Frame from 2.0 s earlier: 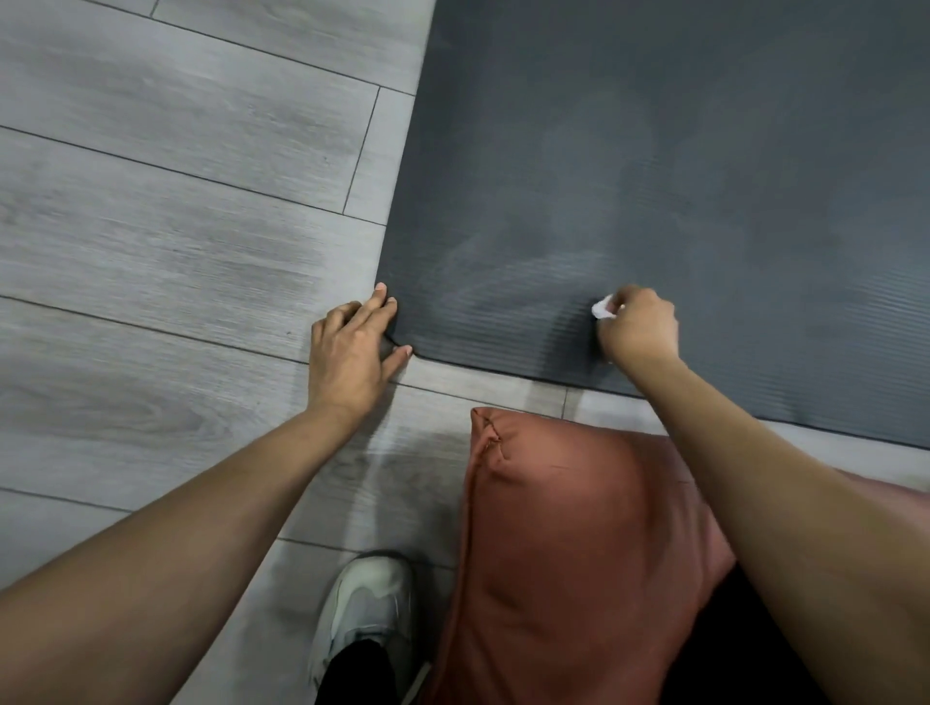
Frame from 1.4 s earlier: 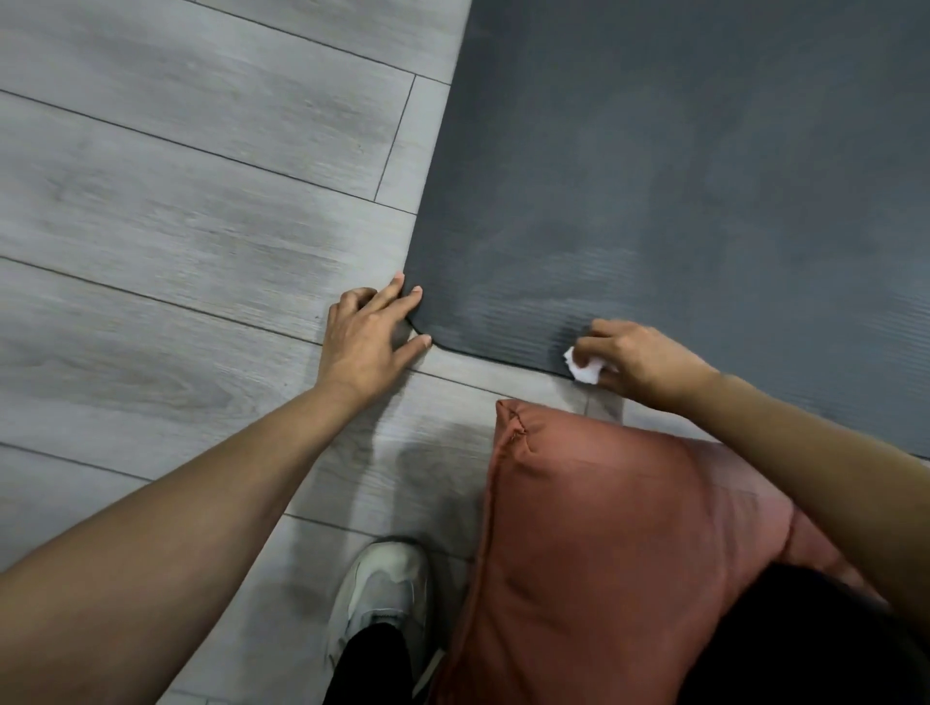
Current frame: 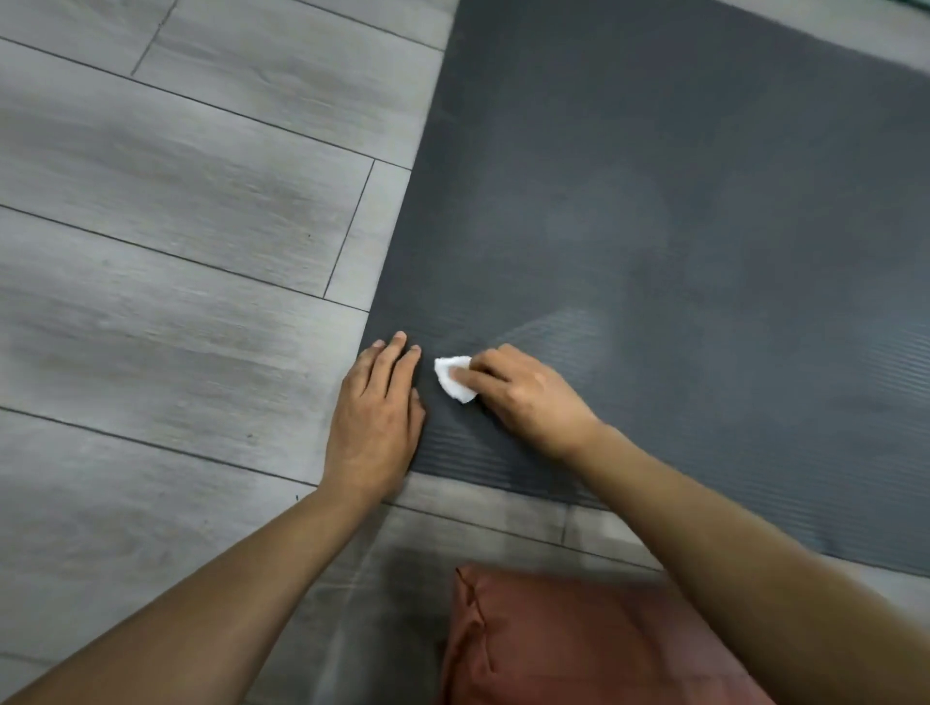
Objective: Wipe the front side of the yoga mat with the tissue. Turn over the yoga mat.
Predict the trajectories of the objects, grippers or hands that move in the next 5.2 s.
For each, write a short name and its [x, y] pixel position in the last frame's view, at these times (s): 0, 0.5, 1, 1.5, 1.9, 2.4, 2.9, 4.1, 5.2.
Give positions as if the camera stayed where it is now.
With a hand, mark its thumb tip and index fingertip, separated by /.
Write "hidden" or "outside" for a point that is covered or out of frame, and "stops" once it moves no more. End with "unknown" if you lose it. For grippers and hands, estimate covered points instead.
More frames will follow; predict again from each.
dark gray yoga mat: [697, 262] [697, 262] [891, 310] outside outside outside outside [841, 297] [814, 313]
white tissue: [455, 376] [427, 306] [654, 394] outside hidden hidden hidden hidden hidden
left hand: [406, 389]/[406, 351] [410, 392]/[408, 353] [420, 367]/[390, 341] outside outside [862, 431]/[781, 424] outside [746, 278]/[628, 216] outside
right hand: [477, 387]/[462, 375] [443, 332]/[430, 319] [662, 398]/[647, 403] outside outside outside outside outside outside

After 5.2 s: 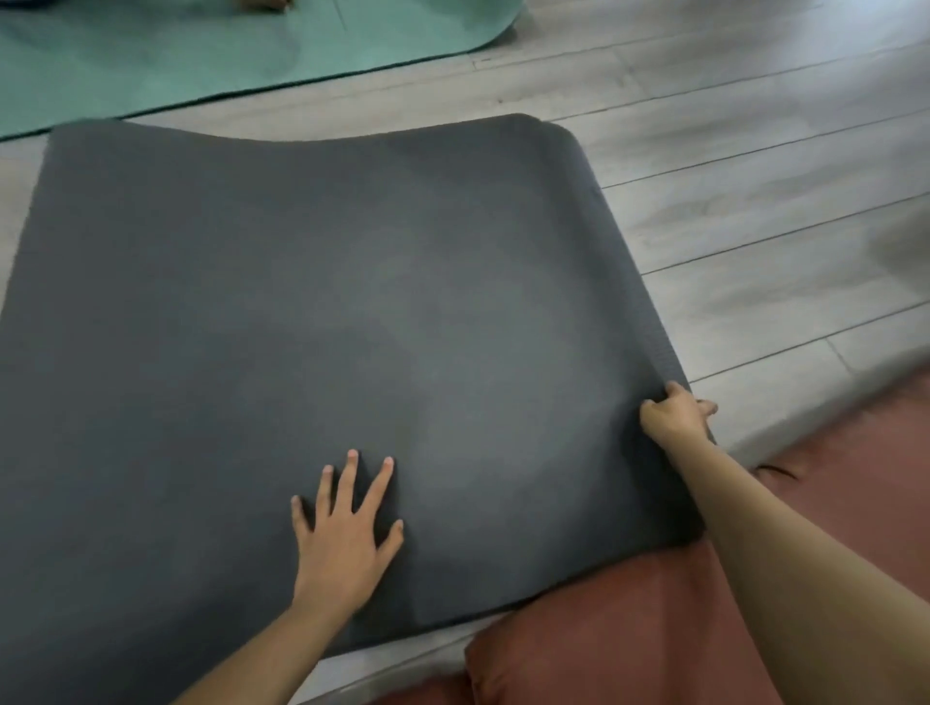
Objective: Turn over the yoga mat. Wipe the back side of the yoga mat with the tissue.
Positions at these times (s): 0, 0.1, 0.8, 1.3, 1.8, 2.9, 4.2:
dark gray yoga mat: [341, 356] [330, 354] [228, 369] [242, 375] [265, 348] stops
white tissue: hidden hidden hidden hidden [433, 278] [394, 118] [405, 123]
left hand: [401, 517]/[384, 457] [394, 511]/[374, 452] [302, 484]/[291, 440] [330, 464]/[319, 441] [317, 312]/[307, 283] [301, 254]/[281, 223] [300, 252]/[278, 221]
right hand: [657, 409]/[660, 400] [642, 395]/[647, 389] [530, 380]/[540, 370] [528, 345]/[549, 309] [440, 289]/[430, 264] [407, 126]/[401, 116] [416, 131]/[407, 127]

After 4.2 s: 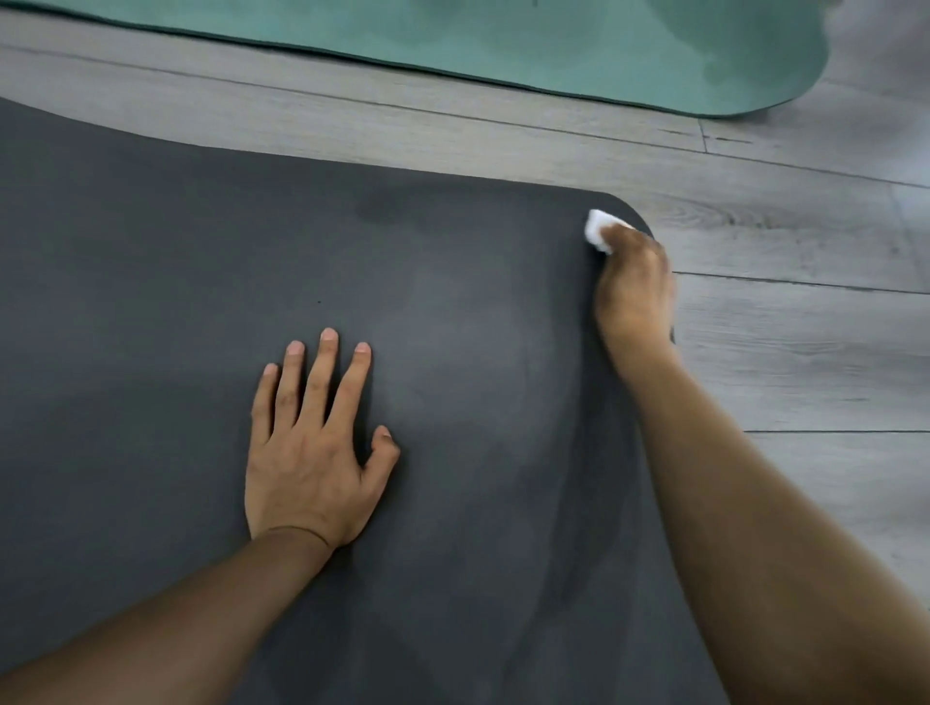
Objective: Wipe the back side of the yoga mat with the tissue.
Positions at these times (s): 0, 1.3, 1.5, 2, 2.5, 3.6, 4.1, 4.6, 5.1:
white tissue: [603, 230] [638, 286] [475, 286] [619, 310] [629, 312] [547, 376] [363, 430] [470, 441] [656, 460]
left hand: [373, 425]/[351, 348] [373, 422]/[351, 347] [372, 423]/[350, 349] [363, 425]/[344, 366] [365, 562]/[359, 477] [364, 564]/[356, 479] [360, 565]/[349, 481] [363, 565]/[341, 475] [363, 563]/[321, 476]
right hand: [621, 254]/[600, 233] [654, 323]/[627, 298] [486, 317]/[472, 291] [626, 341]/[615, 309] [637, 345]/[621, 317] [564, 404]/[542, 370] [380, 470]/[356, 437] [491, 477]/[465, 444] [656, 495]/[639, 456]

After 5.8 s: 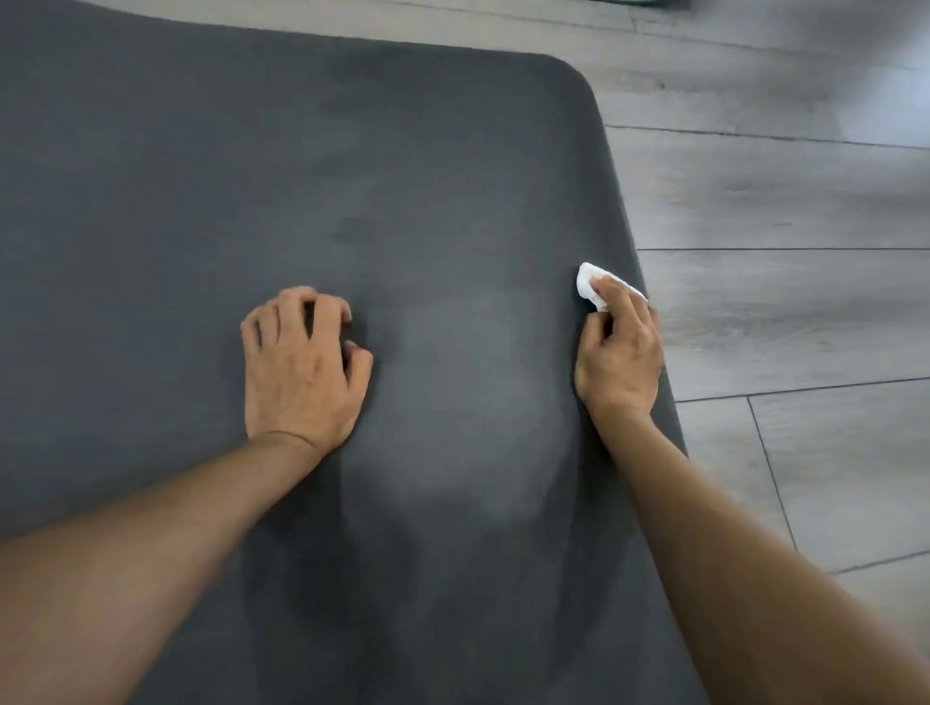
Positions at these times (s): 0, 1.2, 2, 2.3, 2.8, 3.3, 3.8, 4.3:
white tissue: [600, 285] [607, 321] [354, 422] [631, 384] [547, 423] [655, 413] [563, 443] [670, 476]
left hand: [341, 347]/[332, 324] [322, 492]/[316, 414] [316, 497]/[294, 412] [318, 496]/[300, 416] [315, 503]/[300, 419] [339, 532]/[318, 500] outside/[335, 538] outside/[336, 538]
right hand: [605, 316]/[597, 278] [615, 357]/[592, 331] [365, 458]/[351, 422] [649, 416]/[626, 380] [565, 460]/[545, 419] [660, 446]/[653, 407] [560, 480]/[548, 448] [677, 515]/[652, 473]

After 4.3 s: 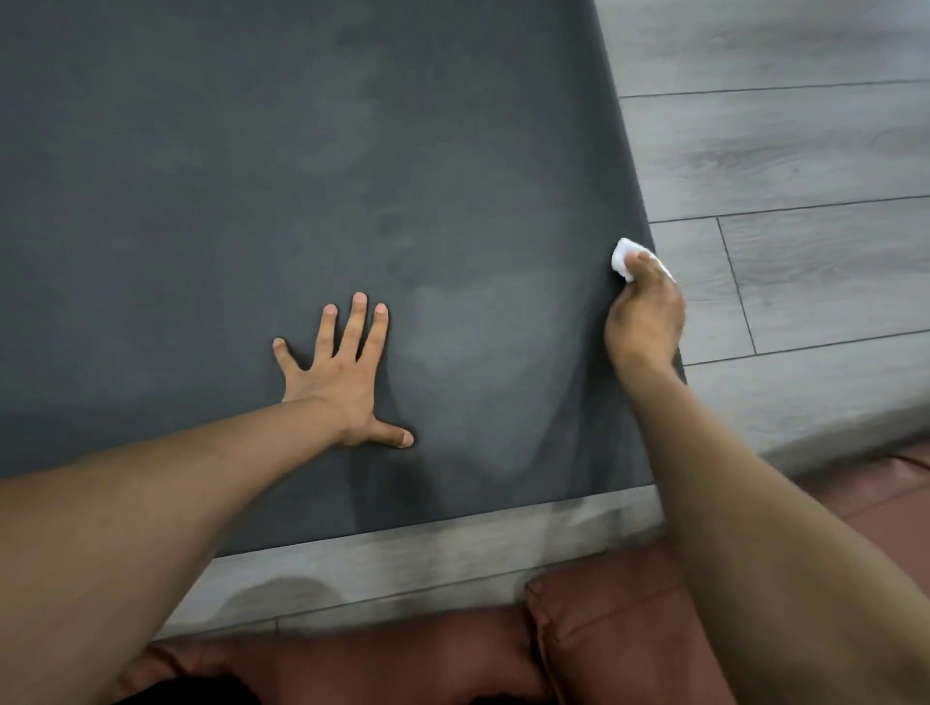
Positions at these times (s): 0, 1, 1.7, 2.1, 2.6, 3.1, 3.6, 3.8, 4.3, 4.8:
white tissue: [634, 259] [476, 334] [632, 352] [491, 401] [575, 409] [641, 406] [601, 419] [599, 418] [644, 365] [603, 155]
left hand: [421, 443]/[379, 305] [422, 447]/[381, 305] [423, 449]/[385, 305] [417, 447]/[390, 329] [428, 500]/[407, 398] [427, 498]/[404, 397] [428, 500]/[405, 399] [429, 506]/[407, 406] [502, 300]/[497, 257] [503, 203]/[498, 154]
right hand: [637, 285]/[621, 263] [492, 354]/[474, 326] [622, 373]/[616, 349] [488, 427]/[481, 400] [578, 440]/[566, 410] [663, 441]/[641, 421] [629, 453]/[612, 428] [619, 453]/[604, 427] [664, 402]/[649, 368] [621, 182]/[608, 158]

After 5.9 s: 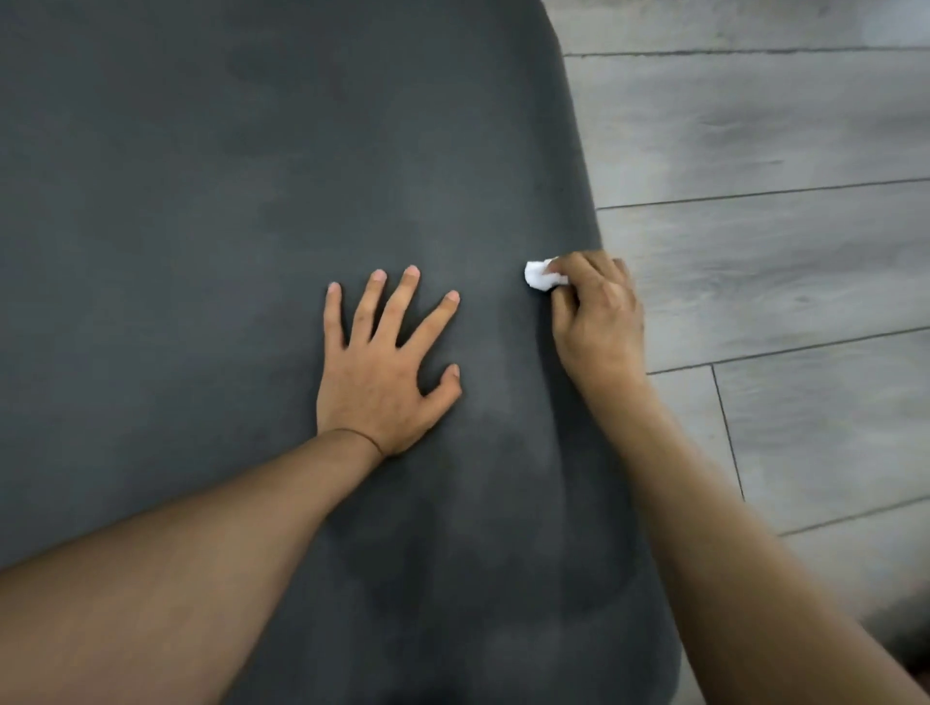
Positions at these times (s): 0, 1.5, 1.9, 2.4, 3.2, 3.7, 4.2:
white tissue: [545, 273] [312, 265] outside [83, 2] outside outside outside
left hand: [449, 365]/[446, 295] [33, 310]/[6, 241] [40, 315]/[7, 241] [40, 310]/[10, 238] outside outside outside
right hand: [565, 286]/[550, 280] [339, 301]/[314, 275] outside [118, 26]/[91, 1] [266, 22]/outside outside [10, 68]/outside

